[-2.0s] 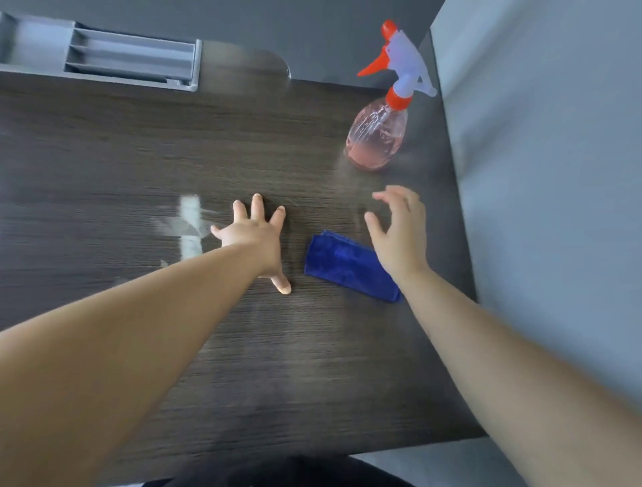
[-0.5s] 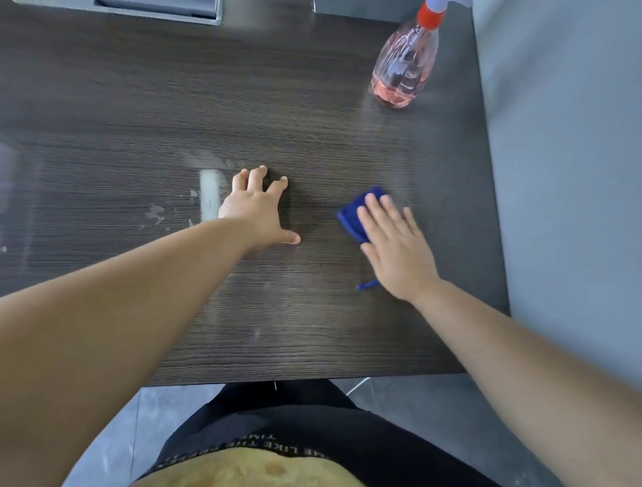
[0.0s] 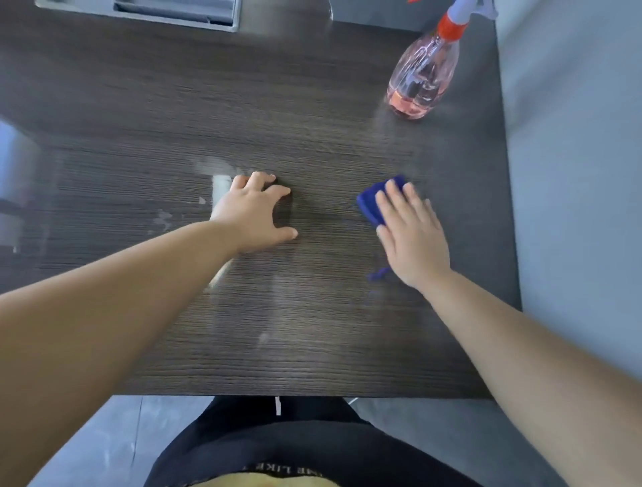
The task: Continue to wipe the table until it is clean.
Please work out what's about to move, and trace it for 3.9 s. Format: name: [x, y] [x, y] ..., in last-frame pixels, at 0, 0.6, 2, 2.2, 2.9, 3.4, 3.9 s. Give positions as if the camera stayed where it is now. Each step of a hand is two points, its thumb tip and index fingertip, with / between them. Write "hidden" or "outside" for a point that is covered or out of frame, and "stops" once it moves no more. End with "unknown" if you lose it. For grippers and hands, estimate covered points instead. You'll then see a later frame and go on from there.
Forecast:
folded blue cloth: [393, 218] [395, 226] [327, 170] [302, 193] [308, 100] [283, 94] [226, 91]
left hand: [299, 228]/[289, 179] [319, 210]/[304, 161] [222, 225]/[196, 156] [222, 225]/[196, 156] [222, 223]/[197, 154] [209, 195]/[189, 152] [103, 192]/[54, 115]
right hand: [380, 224]/[380, 196] [374, 216]/[396, 191] [300, 156]/[327, 132] [291, 205]/[288, 177] [282, 93]/[305, 67] [259, 92]/[275, 63] [201, 91]/[213, 59]

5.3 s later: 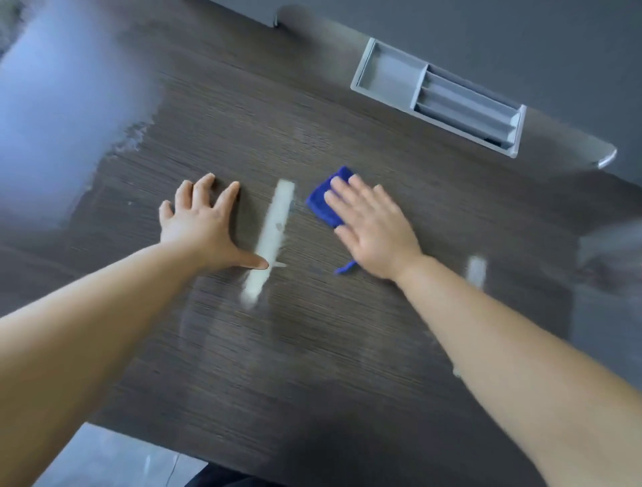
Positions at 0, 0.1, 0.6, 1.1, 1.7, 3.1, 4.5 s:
folded blue cloth: [349, 212] [386, 169] [364, 176] [345, 146] [324, 121] [248, 131] [112, 265]
left hand: [270, 263]/[235, 177] [271, 264]/[236, 179] [270, 266]/[237, 180] [269, 266]/[236, 179] [251, 241]/[217, 171] [162, 220]/[150, 176] [7, 267]/[10, 243]
right hand: [338, 225]/[332, 194] [367, 172]/[376, 141] [349, 186]/[348, 157] [331, 158]/[330, 128] [297, 113]/[318, 87] [235, 146]/[233, 115] [92, 295]/[85, 259]

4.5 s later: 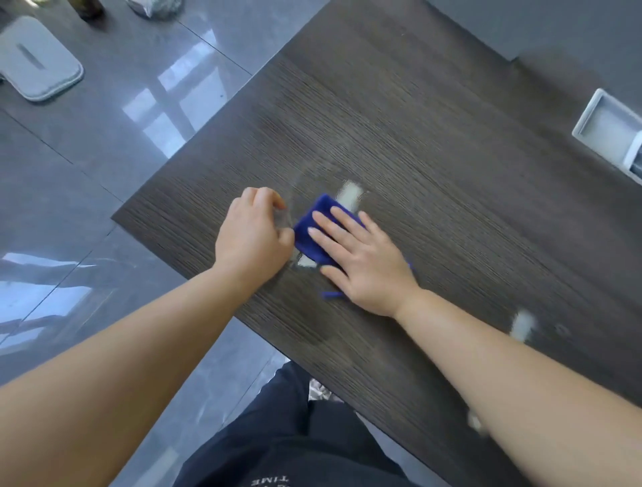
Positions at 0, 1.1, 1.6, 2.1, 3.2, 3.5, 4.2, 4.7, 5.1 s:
folded blue cloth: [341, 242] [342, 322] [294, 316] [319, 330] [408, 378] [443, 336] [411, 273] [433, 228] [486, 293]
left hand: [280, 222]/[278, 201] [247, 308]/[251, 278] [229, 305]/[238, 278] [255, 327]/[268, 292] [346, 340]/[354, 305] [342, 312]/[348, 277] [348, 307]/[350, 275] [387, 301]/[383, 268] [467, 323]/[453, 288]
right hand: [322, 264]/[315, 230] [333, 342]/[319, 307] [277, 338]/[271, 299] [295, 344]/[303, 305] [389, 390]/[393, 350] [418, 318]/[457, 300] [391, 285]/[399, 250] [410, 239]/[414, 206] [464, 311]/[459, 276]

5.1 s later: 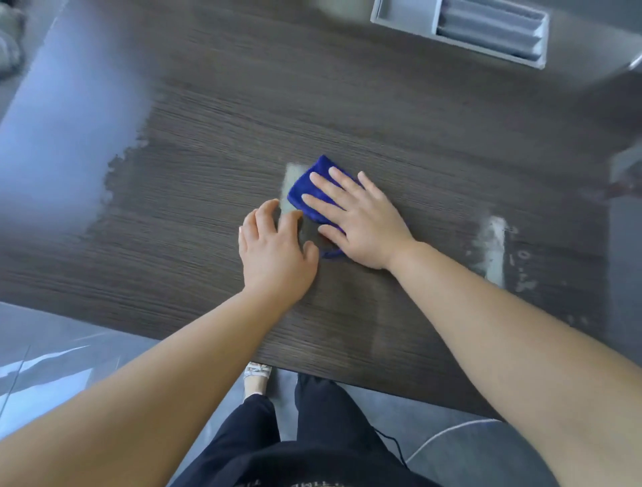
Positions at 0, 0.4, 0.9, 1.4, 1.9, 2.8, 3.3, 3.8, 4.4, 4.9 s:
folded blue cloth: [336, 202] [404, 221] [444, 255] [463, 244] [445, 170] [576, 271] [595, 311] outside [636, 382] [541, 356]
left hand: [310, 235]/[296, 209] [356, 254]/[354, 223] [391, 267]/[377, 214] [397, 268]/[379, 208] [411, 259]/[408, 200] [516, 290]/[507, 224] [518, 276]/[516, 222] [556, 340]/[561, 292] [502, 344]/[512, 303] [367, 324]/[365, 283]
right hand: [319, 226]/[310, 197] [378, 240]/[382, 205] [423, 278]/[417, 242] [447, 265]/[437, 233] [431, 187]/[422, 161] [545, 269]/[561, 247] [563, 304]/[583, 282] [612, 333]/[635, 316] [602, 362]/[632, 349] [510, 333]/[545, 319]

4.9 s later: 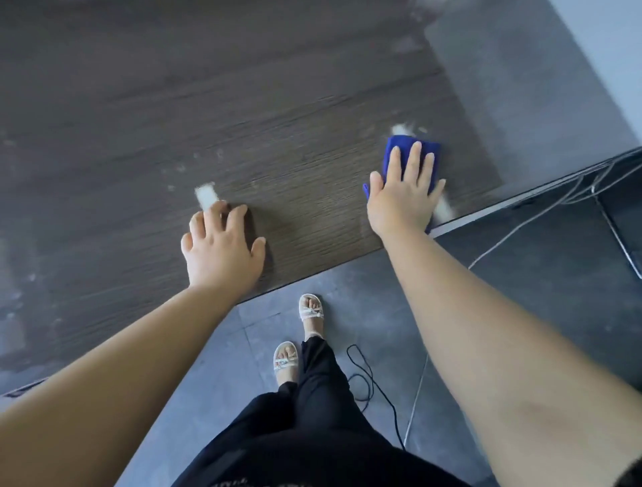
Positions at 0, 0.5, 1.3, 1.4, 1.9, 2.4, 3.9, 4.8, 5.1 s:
folded blue cloth: [407, 175] [411, 182] [418, 183] [429, 178] [440, 180] [426, 197] [500, 176] [403, 210] [422, 208]
left hand: [260, 235]/[240, 206] [267, 248]/[248, 226] [394, 215]/[364, 201] [394, 214]/[365, 195] [409, 216]/[367, 186] [399, 211]/[368, 185] [422, 240]/[403, 193] [297, 248]/[265, 219] [299, 248]/[268, 216]
right hand: [375, 172]/[395, 147] [386, 184]/[394, 156] [398, 200]/[394, 171] [420, 198]/[406, 174] [427, 204]/[413, 183] [414, 220]/[402, 195] [490, 206]/[477, 169] [397, 246]/[382, 199] [423, 239]/[397, 201]

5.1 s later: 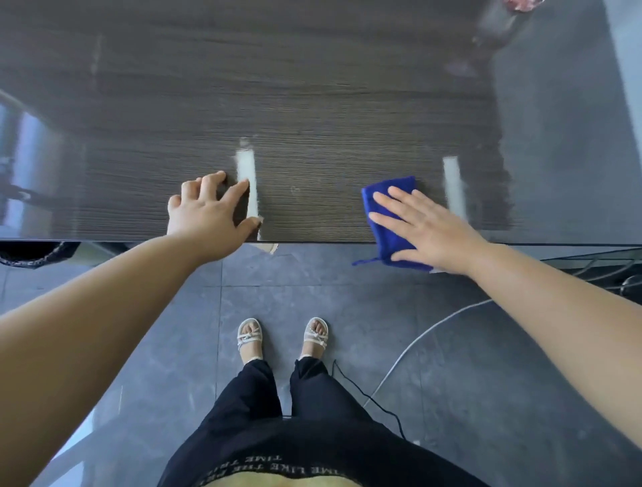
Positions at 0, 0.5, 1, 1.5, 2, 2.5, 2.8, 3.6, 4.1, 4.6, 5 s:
folded blue cloth: [396, 221] [287, 218] [238, 215] [227, 215] [191, 218] [57, 216] [92, 210] [56, 210] [185, 210] [337, 214] [426, 219]
left hand: [259, 213]/[245, 174] [212, 202]/[207, 174] [141, 214]/[119, 183] [73, 227]/[71, 197] [20, 227]/[1, 196] outside outside outside [118, 244]/[115, 211] [282, 256]/[278, 221] [374, 246]/[372, 208]
right hand: [389, 253]/[373, 205] [285, 255]/[264, 207] [234, 256]/[215, 205] [219, 252]/[199, 199] [193, 251]/[157, 201] [63, 253]/[26, 201] [97, 255]/[75, 202] [52, 244]/[19, 196] [185, 248]/[164, 202] [330, 250]/[321, 204] [413, 252]/[411, 205]

